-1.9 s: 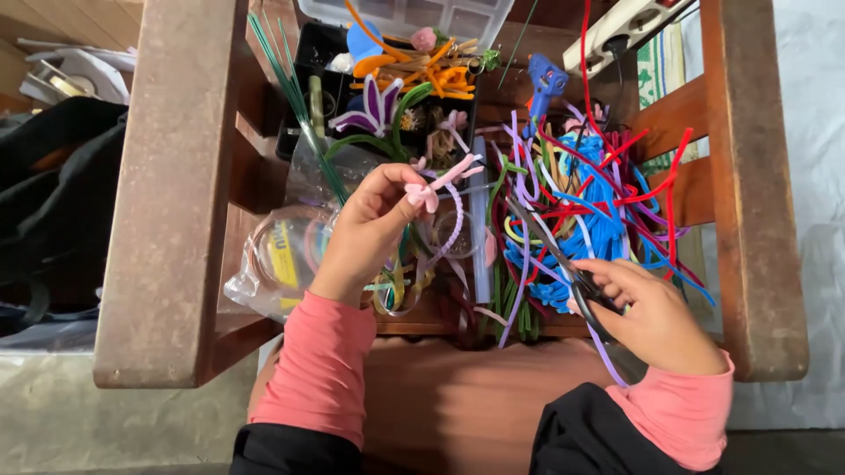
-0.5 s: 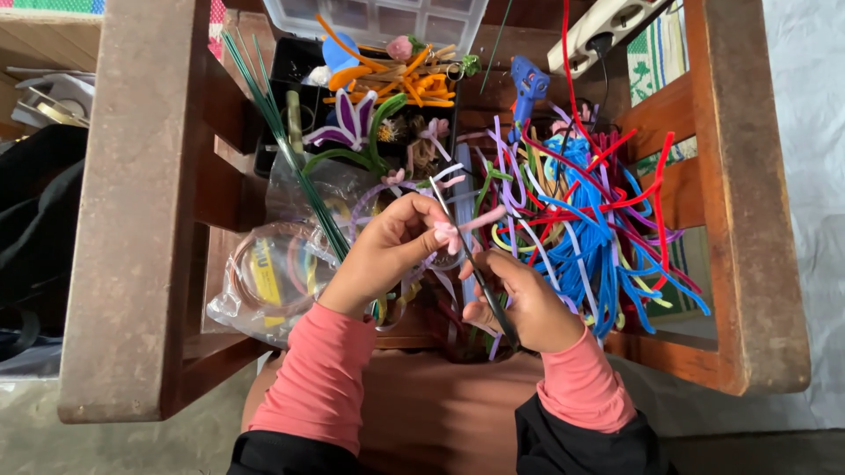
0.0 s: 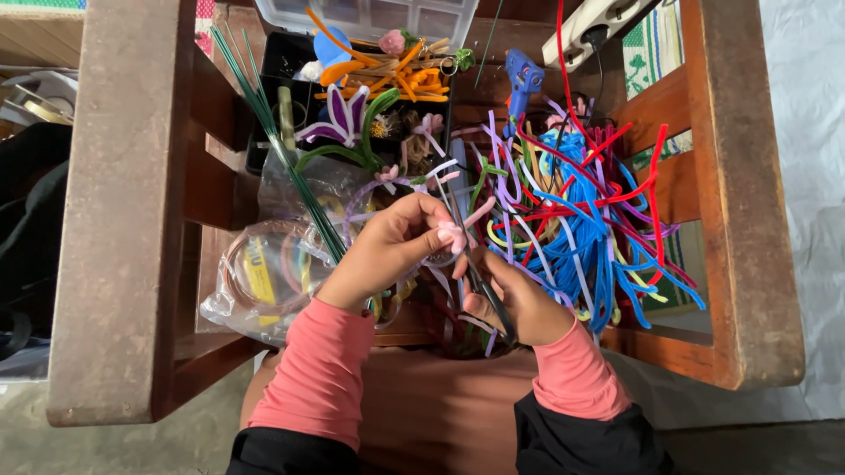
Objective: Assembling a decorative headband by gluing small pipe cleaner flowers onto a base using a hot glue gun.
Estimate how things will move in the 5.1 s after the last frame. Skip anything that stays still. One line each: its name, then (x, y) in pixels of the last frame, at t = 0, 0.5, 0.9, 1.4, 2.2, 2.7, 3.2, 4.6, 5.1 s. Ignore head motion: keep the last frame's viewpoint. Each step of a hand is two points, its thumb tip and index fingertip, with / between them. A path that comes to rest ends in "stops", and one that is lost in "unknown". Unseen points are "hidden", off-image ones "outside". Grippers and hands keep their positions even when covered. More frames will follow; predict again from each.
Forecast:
small pink pipe cleaner flower: (452, 236) (443, 230) (448, 221) (455, 237) (403, 181) (355, 150) (393, 171) (431, 183) (433, 183)
black-handled scissors: (475, 268) (493, 262) (510, 235) (507, 236) (498, 238) stops
blue hot glue gun: (522, 83) (522, 83) (522, 83) (522, 83) (522, 83) (561, 61) (548, 185) (514, 219) (514, 219)
left hand: (459, 234)/(457, 225) (452, 228)/(451, 213) (454, 222)/(459, 210) (450, 237)/(447, 219) (403, 193)/(394, 188) (341, 161)/(348, 154) (381, 182)/(384, 177) (423, 192)/(425, 190) (424, 192)/(427, 191)
right hand: (460, 300)/(456, 276) (465, 280)/(471, 260) (511, 265)/(527, 222) (463, 255)/(462, 231) (526, 126)/(527, 120) (544, 88)/(550, 78) (511, 213)/(500, 237) (492, 244)/(497, 242) (493, 243)/(501, 243)

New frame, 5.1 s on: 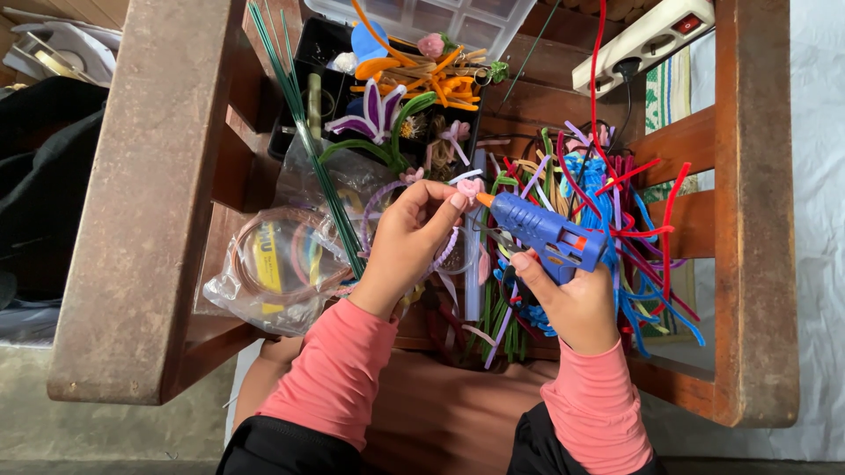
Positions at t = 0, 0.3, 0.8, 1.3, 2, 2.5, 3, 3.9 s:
small pink pipe cleaner flower: (470, 190) (469, 189) (470, 189) (452, 176) (419, 149) (467, 184) (504, 227) (558, 224)
blue hot glue gun: (545, 235) (546, 235) (545, 236) (639, 176) (549, 109) stops
left hand: (461, 198)/(461, 197) (462, 196)/(463, 194) (460, 196)/(462, 196) (441, 182)/(442, 179) (410, 163)/(408, 158) (453, 199)/(465, 193) (490, 237)/(502, 232) (400, 203)/(395, 185)
right hand: (519, 256)/(526, 257) (520, 255)/(526, 261) (515, 253)/(528, 257) (628, 194)/(610, 192) (524, 130)/(547, 132) (542, 188)/(538, 187) (516, 236)/(521, 232) (565, 218)/(564, 218)

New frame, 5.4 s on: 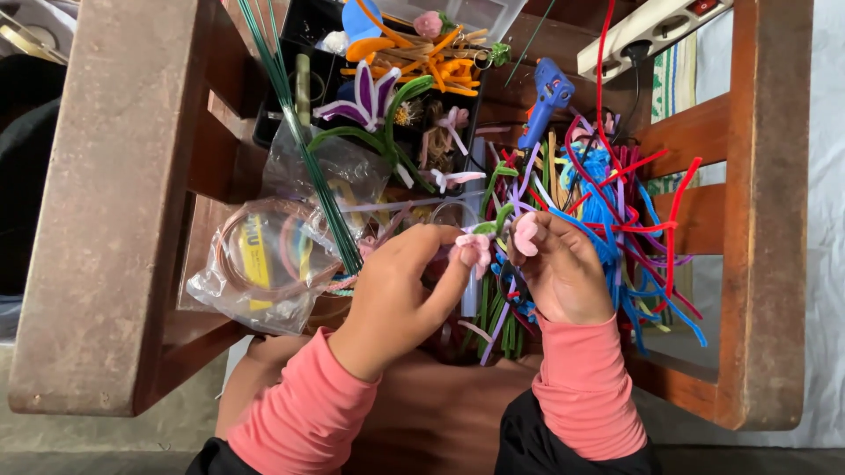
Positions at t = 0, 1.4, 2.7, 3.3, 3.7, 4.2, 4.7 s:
small pink pipe cleaner flower: (526, 235) (520, 244) (523, 287) (515, 310) (513, 309) (509, 317) (512, 302)
lilac wrapped headband with flower and leaves: (486, 248) (494, 248) (499, 272) (481, 279) (479, 279) (476, 283) (485, 276)
left hand: (469, 252)/(468, 239) (477, 245)/(477, 251) (478, 281)/(486, 270) (496, 315)/(489, 285) (482, 319)/(485, 287) (482, 315)/(477, 296) (479, 303)/(473, 281)
right hand: (531, 228)/(525, 238) (526, 234)/(525, 222) (519, 281)/(509, 267) (501, 322)/(514, 287) (514, 313)/(542, 294) (519, 322)/(515, 318) (515, 304)/(533, 259)

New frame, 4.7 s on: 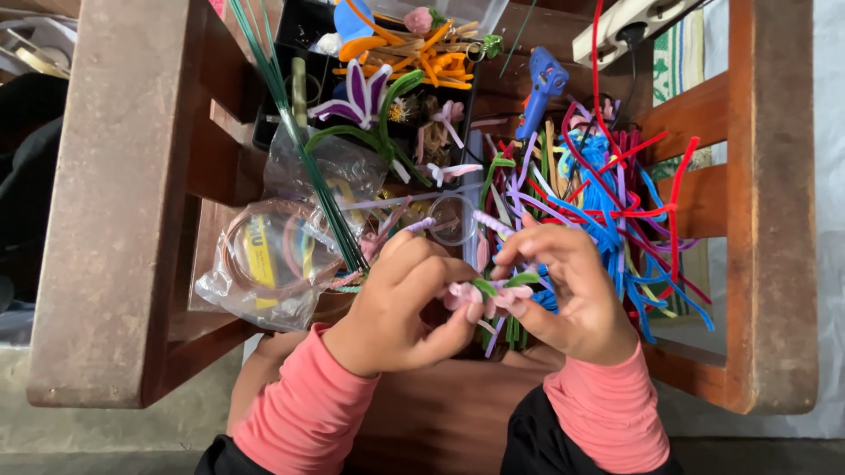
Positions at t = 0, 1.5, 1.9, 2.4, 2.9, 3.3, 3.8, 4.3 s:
small pink pipe cleaner flower: (511, 298) (498, 261) (480, 251) (475, 255) (482, 263) (492, 236) (500, 229) (501, 230)
lilac wrapped headband with flower and leaves: (478, 273) (472, 260) (459, 257) (455, 267) (459, 275) (462, 256) (468, 251) (474, 253)
left hand: (475, 300)/(470, 279) (462, 263)/(457, 269) (436, 242)/(435, 262) (435, 241)/(436, 268) (443, 249)/(446, 277) (434, 234)/(446, 226) (441, 240)/(448, 213) (445, 234)/(458, 211)
right hand: (514, 300)/(529, 255) (497, 254)/(520, 222) (583, 203)/(578, 190) (497, 269)/(483, 217) (494, 278)/(486, 229) (484, 248)/(477, 224) (507, 232)/(485, 212) (511, 231)/(504, 224)

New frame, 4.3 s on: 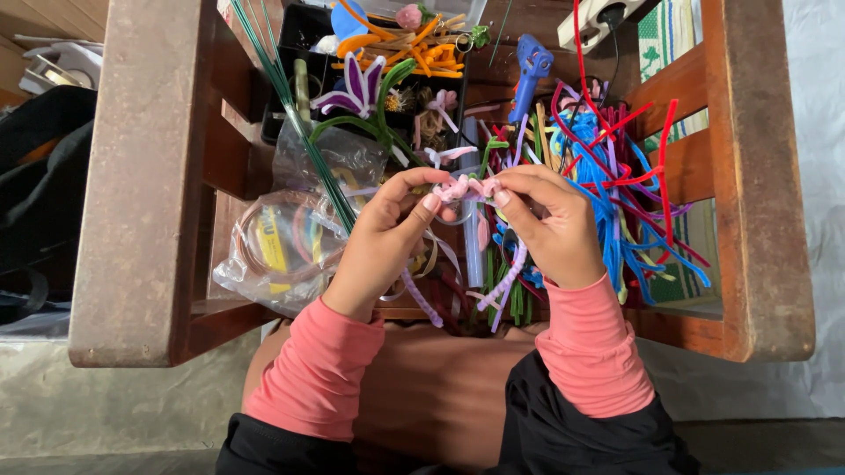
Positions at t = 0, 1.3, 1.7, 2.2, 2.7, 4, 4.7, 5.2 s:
small pink pipe cleaner flower: (490, 190) (489, 190) (495, 201) (491, 216) (485, 214) (462, 222) (470, 226) (457, 214)
lilac wrapped headband with flower and leaves: (466, 214) (463, 211) (466, 216) (467, 218) (464, 213) (441, 227) (445, 230) (432, 228)
left hand: (438, 197)/(448, 175) (435, 202)/(444, 170) (430, 214)/(437, 170) (456, 225)/(453, 180) (447, 210)/(438, 172) (417, 206)/(423, 228) (418, 203)/(428, 222) (415, 204)/(420, 226)
right hand: (499, 191)/(493, 185) (491, 191)/(491, 190) (557, 166)/(534, 154) (485, 211)/(472, 219) (477, 206)/(469, 216) (581, 152)/(584, 123) (467, 210)/(457, 210) (506, 177)/(502, 199)

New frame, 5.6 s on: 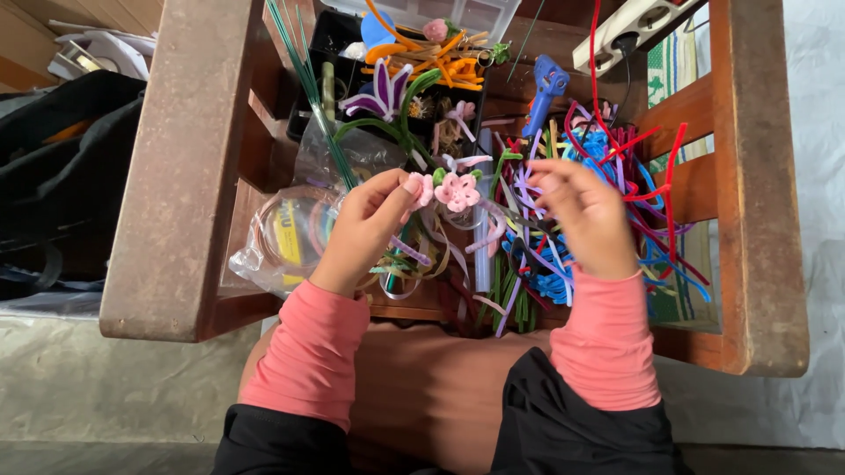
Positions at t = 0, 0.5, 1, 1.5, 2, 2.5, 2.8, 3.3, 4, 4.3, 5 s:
small pink pipe cleaner flower: (457, 191) (464, 200) (488, 219) (489, 223) (485, 220) (484, 226) (476, 239) (493, 289) (487, 272) (456, 238) (466, 231)
lilac wrapped headband with flower and leaves: (441, 211) (447, 217) (467, 227) (469, 229) (464, 226) (464, 233) (454, 250) (474, 297) (461, 291) (437, 260) (445, 257)
left hand: (413, 180)/(416, 208) (422, 185)/(423, 212) (449, 201)/(451, 225) (452, 205)/(451, 229) (447, 202)/(447, 226) (445, 211)/(444, 234) (435, 224)/(436, 248) (458, 276)/(453, 288) (435, 270)/(445, 284) (395, 241)/(413, 259) (404, 247)/(424, 251)
right hand: (547, 179)/(533, 169) (541, 182)/(562, 202) (511, 192)/(493, 190) (535, 186)/(529, 200) (536, 181)/(528, 191) (534, 180)/(506, 195) (534, 206)/(564, 213) (494, 286)/(489, 300) (543, 268)/(539, 246) (569, 245)/(557, 236) (487, 254)/(483, 253)

